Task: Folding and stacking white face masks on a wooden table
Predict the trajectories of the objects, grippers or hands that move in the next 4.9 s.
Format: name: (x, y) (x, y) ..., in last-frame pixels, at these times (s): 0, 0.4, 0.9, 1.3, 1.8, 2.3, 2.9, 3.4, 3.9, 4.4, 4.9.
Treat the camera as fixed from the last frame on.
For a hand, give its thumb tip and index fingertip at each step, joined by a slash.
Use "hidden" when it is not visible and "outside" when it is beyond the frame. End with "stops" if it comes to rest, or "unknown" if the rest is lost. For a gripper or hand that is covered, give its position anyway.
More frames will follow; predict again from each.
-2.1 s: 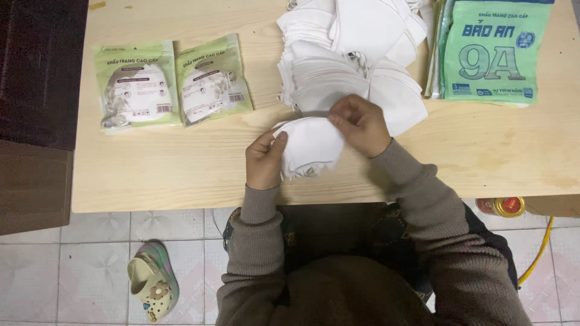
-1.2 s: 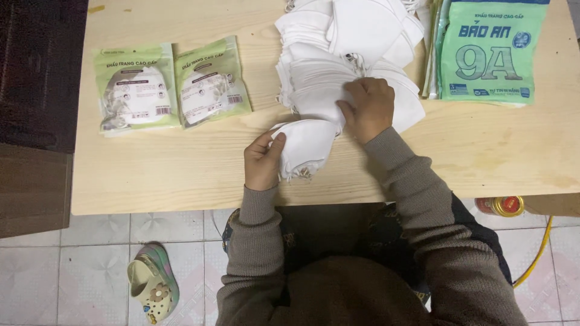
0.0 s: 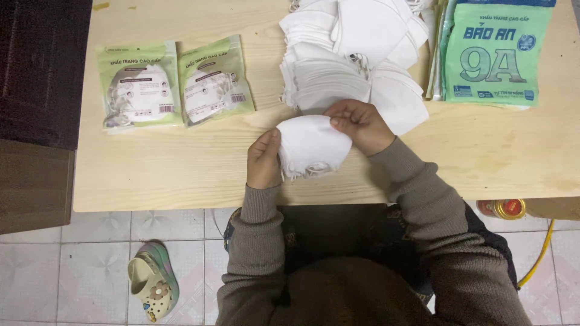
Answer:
white face mask: hidden hidden (325, 98) (334, 111) (313, 144) hidden hidden hidden hidden hidden hidden
white face mask: hidden hidden hidden hidden hidden (327, 98) (336, 116) (313, 139) hidden hidden hidden
white face mask: hidden hidden hidden hidden hidden hidden hidden hidden (326, 94) (329, 93) (322, 139)
right hand: (330, 120)/(327, 112) (330, 114)/(330, 103) (341, 103)/(345, 99) (359, 93)/(364, 86) (328, 122)/(328, 117) (339, 101)/(347, 86) (360, 95)/(364, 90) (327, 117)/(330, 114) (353, 98)/(360, 85) (366, 84)/(366, 83) (343, 121)/(343, 117)

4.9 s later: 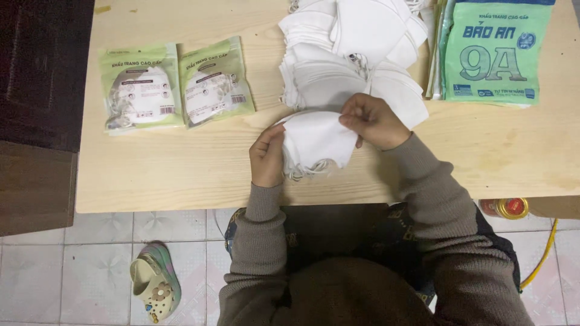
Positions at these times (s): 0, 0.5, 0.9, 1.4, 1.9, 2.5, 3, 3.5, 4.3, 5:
stack of white face masks: (308, 145) (313, 143) (314, 143) (309, 143) (309, 144) (313, 142) (313, 143) (314, 143) (319, 135) (326, 118)
white face mask: hidden hidden (325, 97) (343, 95) (315, 139) hidden hidden hidden hidden hidden
white face mask: hidden hidden hidden hidden hidden hidden (322, 98) (323, 96) (358, 81) (334, 120)
left hand: (281, 134)/(285, 126) (286, 131)/(287, 126) (286, 131)/(287, 127) (280, 130)/(286, 124) (276, 127)/(287, 120) (282, 132)/(285, 126) (283, 131)/(286, 124) (284, 132)/(288, 126) (293, 122)/(296, 112) (301, 100)/(306, 88)
right hand: (341, 121)/(342, 117) (351, 93)/(356, 77) (350, 96)/(355, 88) (376, 74)/(382, 74) (333, 121)/(335, 117) (344, 96)/(347, 81) (342, 94)/(347, 95) (341, 95)/(346, 82) (389, 65)/(401, 65) (349, 102)/(348, 95)

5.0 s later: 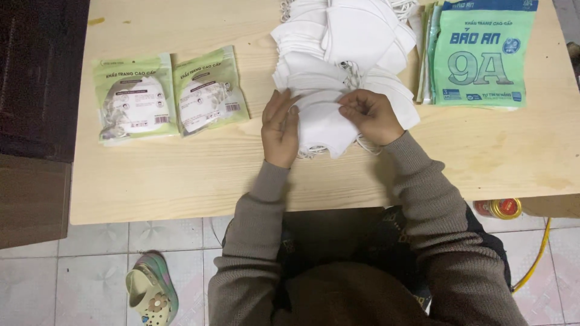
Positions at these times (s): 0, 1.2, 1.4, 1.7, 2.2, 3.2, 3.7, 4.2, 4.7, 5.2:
stack of white face masks: (319, 125) (262, 117) (269, 122) (270, 124) (260, 122) (304, 135) (246, 120) (246, 122) (283, 133) (292, 131)
white face mask: hidden hidden hidden (318, 113) (318, 107) (308, 133) hidden hidden hidden hidden
white face mask: hidden hidden hidden hidden hidden hidden (310, 116) (314, 121) (306, 130) hidden
left hand: (293, 108)/(298, 96) (228, 112)/(228, 100) (235, 112)/(234, 101) (240, 116)/(240, 107) (229, 117)/(229, 107) (275, 119)/(281, 103) (214, 122)/(212, 109) (213, 122)/(213, 112) (257, 120)/(262, 107) (263, 121)/(266, 104)
right hand: (341, 109)/(339, 102) (324, 117)/(328, 96) (325, 115)/(329, 88) (324, 117)/(328, 92) (338, 96)/(340, 87) (320, 120)/(323, 115) (326, 115)/(329, 98) (329, 115)/(337, 106) (314, 123)/(323, 114) (313, 113)/(319, 112)

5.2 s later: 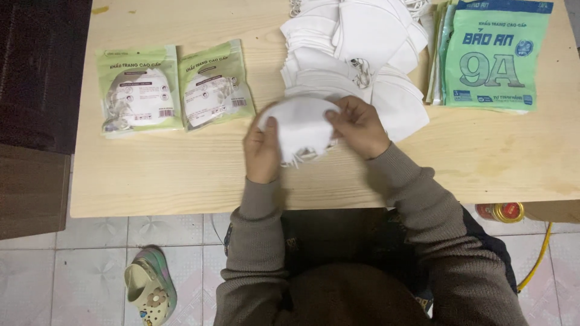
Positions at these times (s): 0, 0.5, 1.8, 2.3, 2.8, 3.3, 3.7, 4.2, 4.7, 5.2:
stack of white face masks: (299, 129) (258, 116) (310, 134) (253, 115) (267, 119) (305, 134) (309, 133) (263, 119) (270, 119) (260, 115)
white face mask: hidden (319, 116) (314, 133) hidden hidden hidden hidden hidden hidden hidden
white face mask: hidden hidden hidden (314, 114) (337, 115) (316, 128) hidden hidden hidden hidden
left hand: (271, 117)/(275, 101) (223, 117)/(223, 104) (286, 121)/(287, 102) (218, 115)/(219, 105) (235, 116)/(235, 102) (277, 117)/(279, 102) (282, 119)/(282, 104) (231, 123)/(198, 106) (255, 122)/(243, 108) (240, 120)/(232, 111)
right hand: (321, 111)/(327, 110) (329, 114)/(337, 100) (321, 124)/(329, 119) (331, 116)/(336, 95) (345, 111)/(355, 100) (326, 122)/(336, 115) (319, 121)/(328, 114) (328, 117)/(334, 93) stops

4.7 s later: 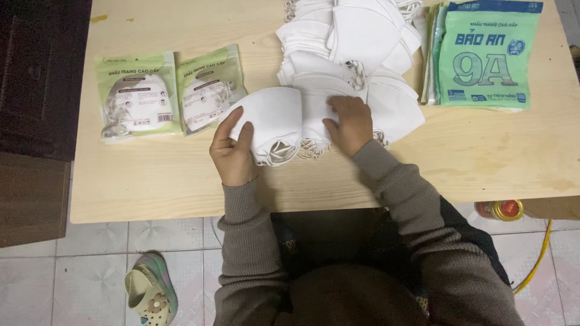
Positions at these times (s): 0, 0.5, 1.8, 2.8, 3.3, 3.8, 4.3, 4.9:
stack of white face masks: (267, 122) (257, 118) (294, 128) (251, 119) (273, 129) (305, 140) (292, 139) (276, 121)
white face mask: (317, 116) (313, 115) (300, 126) hidden hidden hidden hidden hidden
white face mask: hidden hidden hidden (308, 122) (324, 130) (314, 135) (332, 128) hidden
left hand: (252, 125)/(240, 112) (237, 124)/(229, 115) (275, 120)/(279, 114) (223, 121)/(225, 116) (264, 119)/(273, 120) (277, 125)/(286, 127) (281, 122)/(291, 122) (252, 117)/(252, 110)
right hand: (327, 120)/(329, 102) (327, 119)/(329, 98) (310, 121)/(317, 91) (323, 113)/(326, 111) (335, 110)/(339, 94) (327, 118)/(329, 107) (340, 108)/(343, 100) (332, 114)/(336, 102)

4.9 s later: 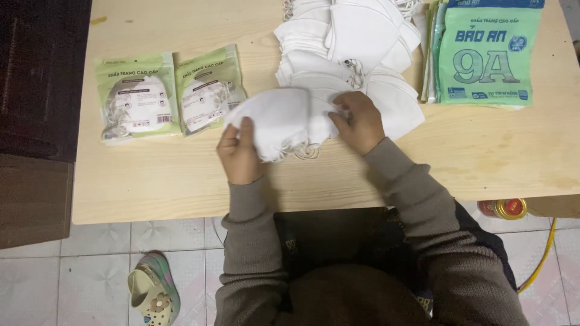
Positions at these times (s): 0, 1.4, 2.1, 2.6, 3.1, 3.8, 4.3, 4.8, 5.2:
stack of white face masks: (274, 121) (304, 135) (270, 119) (265, 120) (302, 122) (316, 123) (317, 118) (312, 121) (260, 109)
white face mask: (323, 118) (318, 132) hidden hidden hidden hidden hidden hidden hidden
white face mask: hidden hidden (321, 114) (320, 109) (355, 91) (324, 118) (327, 114) (316, 121) hidden
left hand: (249, 117)/(249, 110) (276, 114)/(288, 117) (242, 117)/(240, 108) (234, 117)/(233, 109) (284, 110)/(282, 98) (289, 103)/(296, 100) (283, 109)/(286, 99) (284, 109)/(287, 100) (225, 113)/(227, 103)
right hand: (331, 114)/(335, 101) (335, 110)/(337, 105) (333, 109)/(338, 98) (329, 109)/(334, 102) (385, 76)/(396, 65) (342, 99)/(346, 87) (354, 93)/(356, 85) (340, 100)/(341, 92) (328, 107)/(328, 97)

